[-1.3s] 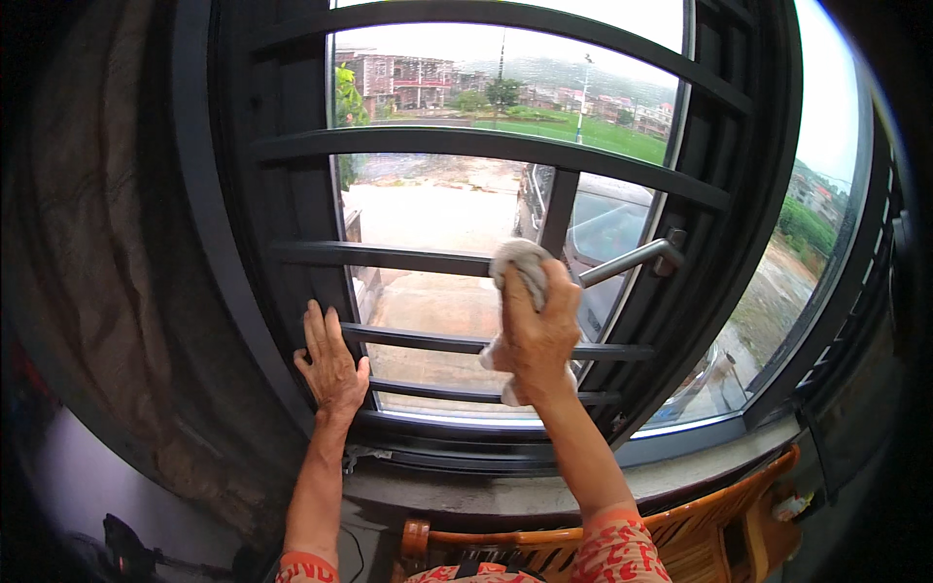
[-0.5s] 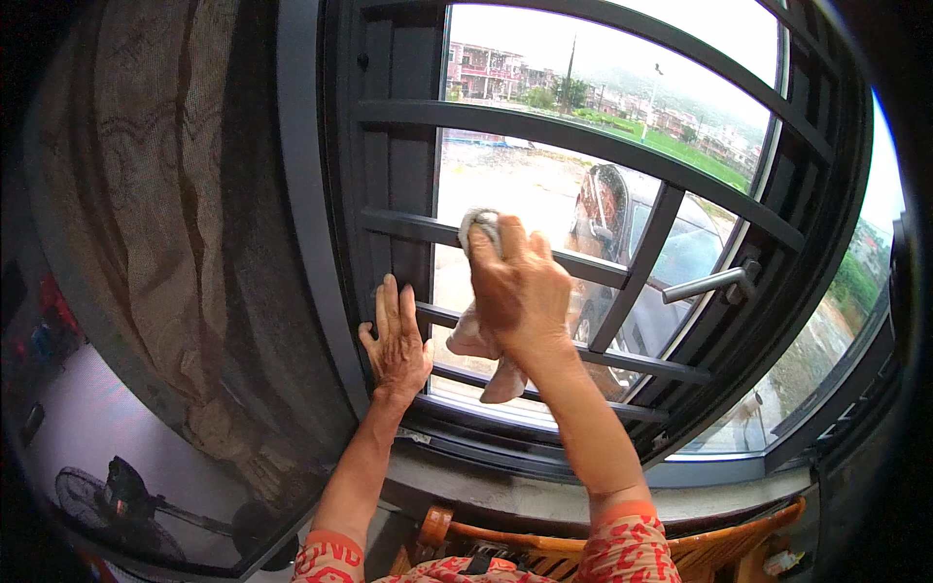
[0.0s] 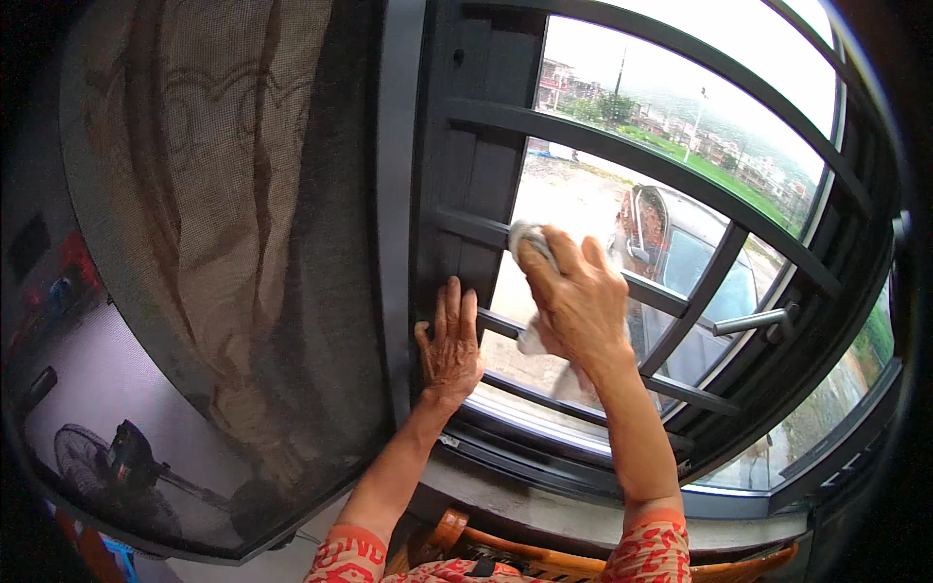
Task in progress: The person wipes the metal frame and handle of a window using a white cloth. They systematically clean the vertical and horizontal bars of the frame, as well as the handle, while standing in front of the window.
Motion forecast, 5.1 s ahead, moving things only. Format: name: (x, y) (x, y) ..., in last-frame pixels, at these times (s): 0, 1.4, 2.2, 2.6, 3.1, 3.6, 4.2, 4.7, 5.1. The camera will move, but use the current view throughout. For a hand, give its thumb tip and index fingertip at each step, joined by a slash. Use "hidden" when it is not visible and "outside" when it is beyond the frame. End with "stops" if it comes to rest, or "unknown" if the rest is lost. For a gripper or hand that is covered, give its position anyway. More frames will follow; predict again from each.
white cloth: (531, 255) (639, 366) (608, 380) (652, 356) (666, 335) (666, 315) (763, 341) (720, 324) (742, 322)
left hand: (478, 348)/(470, 293) (480, 358)/(461, 294) (495, 370)/(478, 311) (589, 385)/(585, 346) (592, 390)/(590, 348) (572, 397)/(580, 359) (563, 395)/(588, 348) (664, 360)/(679, 330) (700, 332)/(702, 305)
right hand: (541, 272)/(529, 248) (637, 381)/(642, 352) (614, 395)/(610, 373) (666, 326)/(704, 305) (655, 328)/(685, 310) (657, 298)/(707, 273) (753, 340)/(777, 314) (712, 343)/(716, 311) (738, 339)/(747, 303)

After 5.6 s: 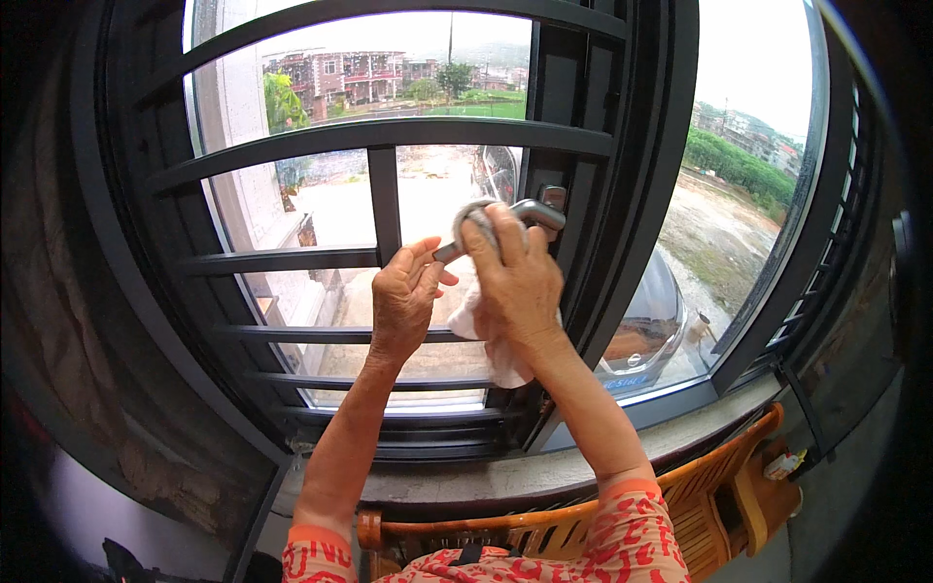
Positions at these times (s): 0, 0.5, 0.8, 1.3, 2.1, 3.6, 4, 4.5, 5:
white cloth: (478, 262) (531, 262) (467, 253) (483, 268) (498, 275) (517, 282) (502, 340) (503, 349) (477, 371)
left hand: (442, 261)/(436, 238) (440, 261)/(441, 240) (418, 244)/(434, 234) (409, 243)/(433, 237) (432, 256)/(431, 238) (447, 273)/(444, 240) stops
right hand: (491, 264)/(471, 222) (540, 231)/(550, 195) (474, 268)/(462, 227) (478, 292)/(471, 258) (514, 292)/(508, 247) (522, 290)/(531, 257) (514, 336)/(515, 310) (507, 338)/(512, 319) (486, 341)/(487, 311)

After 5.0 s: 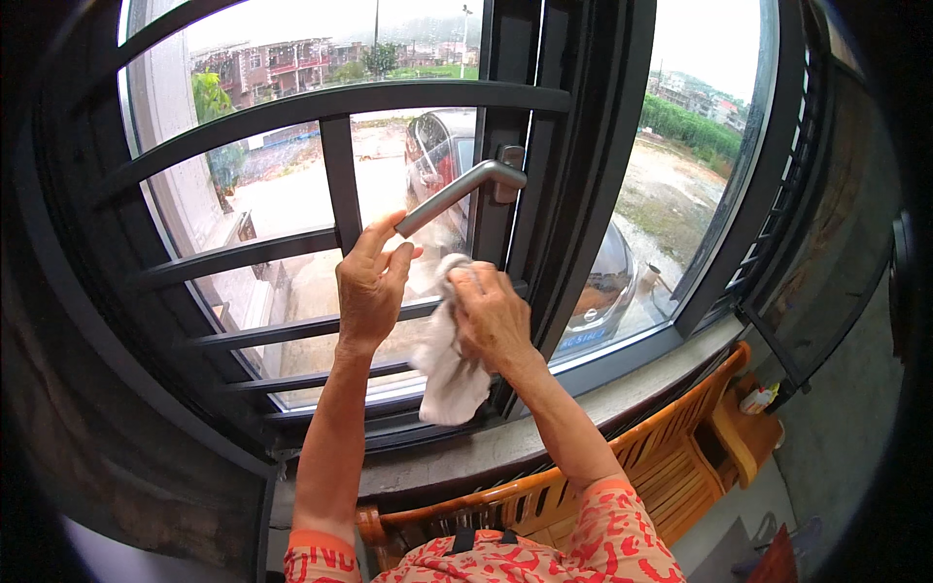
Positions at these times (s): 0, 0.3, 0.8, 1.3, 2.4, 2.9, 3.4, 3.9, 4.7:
white cloth: (450, 343) (502, 294) (527, 289) (540, 223) (570, 186) (542, 269) (499, 317) (526, 427) (484, 370)
left hand: (408, 247)/(399, 212) (408, 247)/(399, 211) (409, 247)/(400, 211) (408, 249)/(397, 213) (406, 246)/(400, 211) (409, 249)/(394, 216) (443, 382)/(436, 372) (506, 406)/(491, 390) (512, 344)/(502, 328)
right hand: (455, 311)/(451, 280) (511, 284)/(510, 259) (539, 274)/(535, 251) (546, 194)/(554, 163) (574, 155)/(583, 131) (542, 276)/(541, 255) (509, 324)/(505, 306) (528, 421)/(501, 395) (545, 288)/(530, 278)

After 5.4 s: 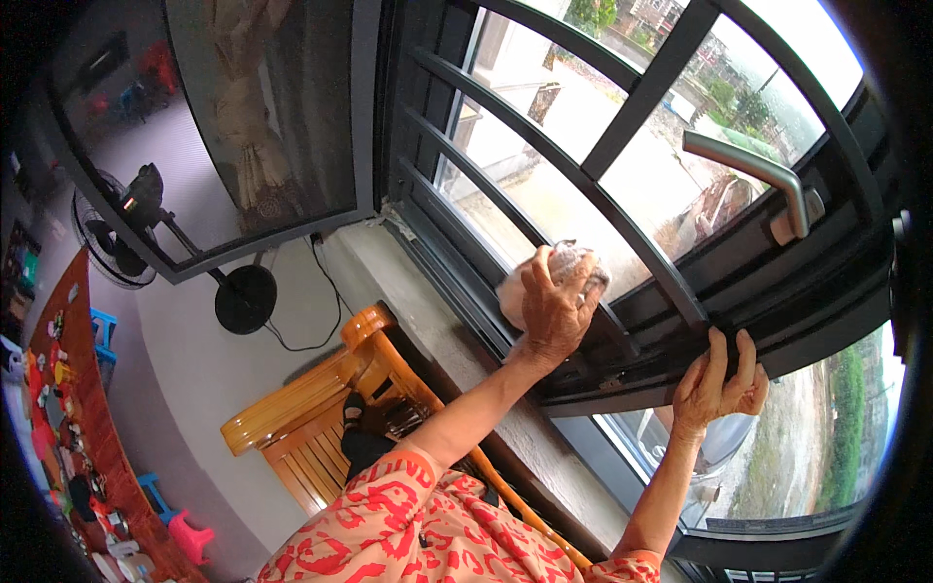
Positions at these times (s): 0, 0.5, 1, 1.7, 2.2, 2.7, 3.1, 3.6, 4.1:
white cloth: (551, 280) (498, 214) (528, 251) (493, 210) (508, 225) (462, 179) (456, 171) (418, 139) (459, 177)
left hand: (596, 285)/(588, 259) (524, 214)/(515, 193) (564, 259)/(549, 237) (518, 205)/(490, 200) (530, 221)/(501, 210) (484, 173)/(457, 166) (474, 164)/(450, 157) (419, 115)/(405, 126) (477, 170)/(451, 163)
right hand: (710, 353)/(717, 331) (717, 366)/(726, 341) (718, 366)/(729, 341) (718, 359)/(722, 336) (624, 242)/(627, 217) (631, 240)/(634, 219) (632, 245)/(638, 221) (636, 250)/(640, 226) (629, 245)/(634, 218)

